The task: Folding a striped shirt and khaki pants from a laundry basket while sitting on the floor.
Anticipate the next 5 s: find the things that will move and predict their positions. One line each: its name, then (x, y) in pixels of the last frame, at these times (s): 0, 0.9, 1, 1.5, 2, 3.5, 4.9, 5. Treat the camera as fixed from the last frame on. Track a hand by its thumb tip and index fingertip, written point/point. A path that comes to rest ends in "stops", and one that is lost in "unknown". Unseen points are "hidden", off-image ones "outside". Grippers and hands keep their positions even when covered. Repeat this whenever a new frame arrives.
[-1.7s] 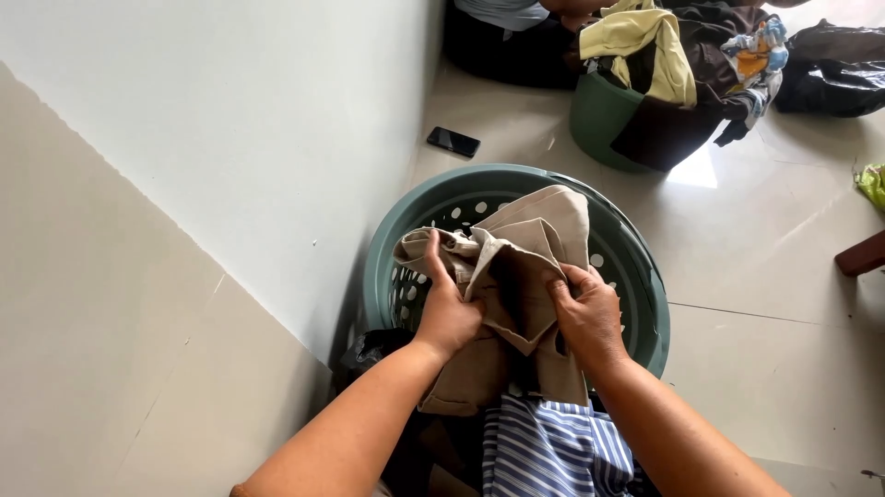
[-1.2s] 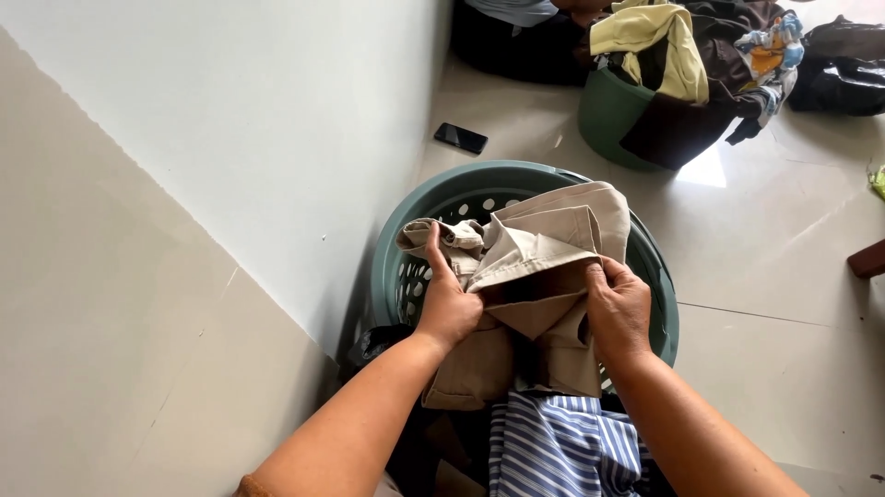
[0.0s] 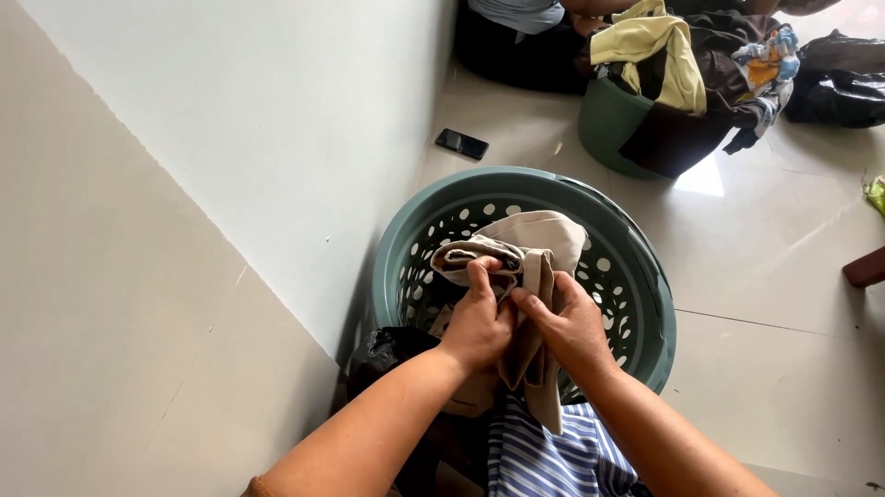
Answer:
left hand: (509, 300)/(500, 269) (506, 311)/(512, 276) (510, 316)/(515, 280) (509, 305)/(543, 291) (488, 302)/(517, 267) (424, 266)/(420, 245) (505, 283)/(514, 251) (506, 286)/(516, 253)
right hand: (508, 298)/(524, 285) (518, 301)/(515, 262) (519, 295)/(517, 263) (548, 270)/(555, 253) (554, 270)/(561, 253) (665, 285)/(667, 252) (550, 278)/(545, 254) (534, 285)/(539, 257)

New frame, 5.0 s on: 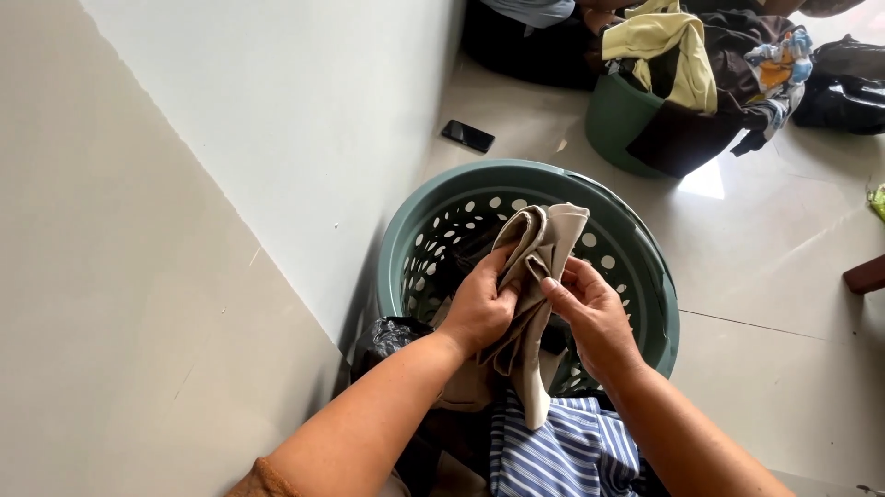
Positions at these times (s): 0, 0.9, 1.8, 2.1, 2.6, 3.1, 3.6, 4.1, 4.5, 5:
left hand: (518, 280)/(529, 247) (504, 278)/(509, 240) (521, 287)/(530, 257) (520, 286)/(528, 252) (515, 287)/(521, 257) (497, 255)/(486, 237) (507, 256)/(517, 251) (521, 276)/(507, 256) (492, 253)/(485, 248) (490, 242)/(489, 246)
right hand: (546, 281)/(551, 252) (565, 288)/(595, 214) (538, 279)/(556, 267) (536, 280)/(548, 277) (523, 303)/(540, 283) (557, 306)/(557, 279) (550, 305)/(548, 278) (524, 296)/(537, 282) (516, 307)/(522, 285) (569, 283)/(565, 281)

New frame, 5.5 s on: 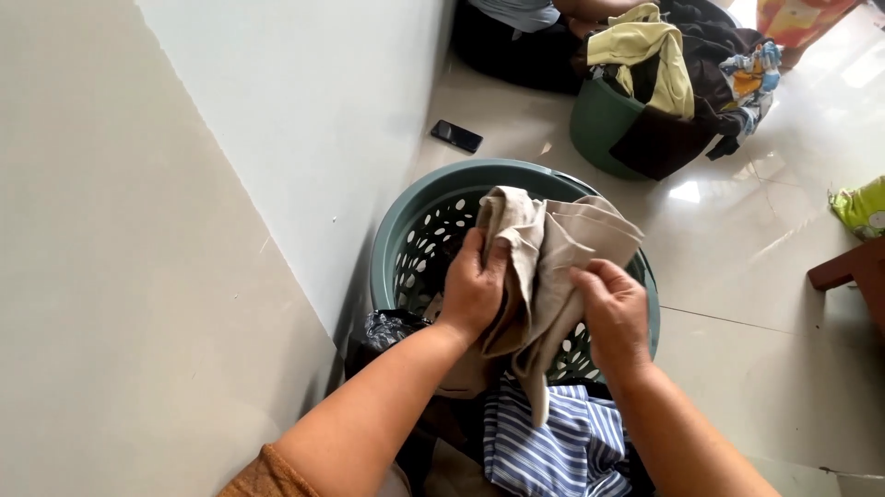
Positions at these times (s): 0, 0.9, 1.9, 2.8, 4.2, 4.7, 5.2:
khaki pants: (539, 279) (533, 277) (533, 284) (541, 286) (524, 278) (527, 283) (530, 253)
left hand: (508, 235)/(504, 246) (516, 255)/(497, 240) (517, 253)/(529, 248) (506, 288)/(505, 229) (523, 236)/(516, 231) (523, 269)/(515, 239) (532, 250)/(513, 214)
right hand: (575, 270)/(570, 267) (548, 282)/(599, 220) (527, 284)/(547, 249) (578, 293)/(581, 255) (518, 286)/(527, 272) (538, 291)/(536, 276) (508, 302)/(511, 286)

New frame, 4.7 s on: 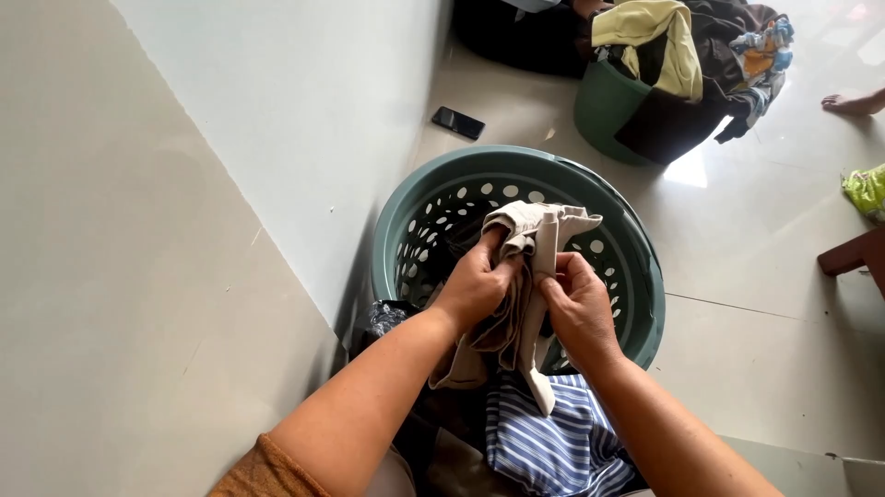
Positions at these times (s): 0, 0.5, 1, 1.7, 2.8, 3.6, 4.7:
khaki pants: (527, 273) (529, 242) (530, 222) (533, 277) (534, 252) (537, 273) (573, 264)
left hand: (522, 259)/(515, 228) (530, 240)/(511, 203) (497, 243)/(501, 212) (521, 294)/(543, 263) (495, 254)/(495, 232) (472, 227)/(470, 221) (485, 257)/(481, 220)
right hand: (538, 281)/(536, 266) (507, 293)/(510, 276) (588, 261)/(631, 209) (542, 299)/(548, 248) (643, 234)/(695, 234) (624, 262)/(604, 256) (635, 282)/(643, 257)

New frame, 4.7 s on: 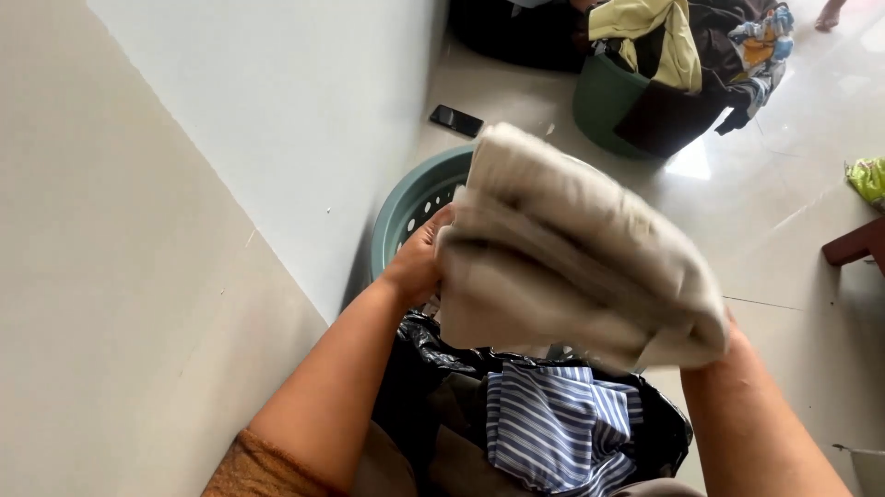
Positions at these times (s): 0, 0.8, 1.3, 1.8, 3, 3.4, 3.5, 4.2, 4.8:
khaki pants: (570, 255) (510, 266) (494, 264) (503, 249) (513, 246) (517, 253) (517, 247) (556, 219) (567, 207)
left hand: (481, 249)/(477, 213) (477, 245)/(506, 210) (462, 234)/(458, 233) (487, 211)/(462, 198) (504, 236)/(479, 204) (487, 234)/(480, 205) (485, 220)/(480, 199) (545, 270)/(503, 232) (551, 268)/(508, 211)
right hand: (632, 272)/(639, 247) (521, 262)/(521, 226) (477, 342)/(516, 234) (510, 287)/(524, 229) (535, 259)/(562, 207) (522, 317)/(538, 270) (517, 302)/(539, 264) (544, 253)/(573, 242) (561, 242)/(584, 235)

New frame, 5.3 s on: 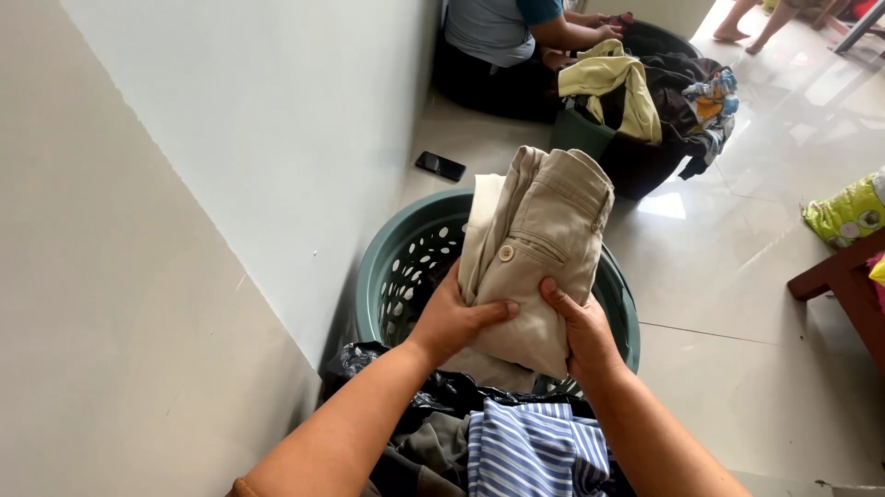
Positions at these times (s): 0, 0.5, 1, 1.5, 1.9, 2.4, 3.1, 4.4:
khaki pants: (535, 253) (537, 262) (528, 289) (562, 284) (556, 268) (583, 276) (620, 284) (505, 447)
black plastic bag: (449, 393) (449, 393) (449, 393) (449, 393) (449, 393) (449, 393) (441, 405) (410, 377)
left hand: (527, 307)/(496, 257) (482, 310)/(518, 279) (540, 339)/(549, 335) (533, 327)/(462, 254) (530, 307)/(452, 257) (536, 341)/(483, 275) (410, 391)/(388, 371) (420, 304)/(422, 308)
right hand: (540, 280)/(550, 280) (540, 274)/(535, 282) (585, 272)/(560, 277) (619, 267)/(600, 261) (603, 263)/(585, 252) (582, 295)/(593, 286) (621, 323)/(631, 294) outside/(486, 449)

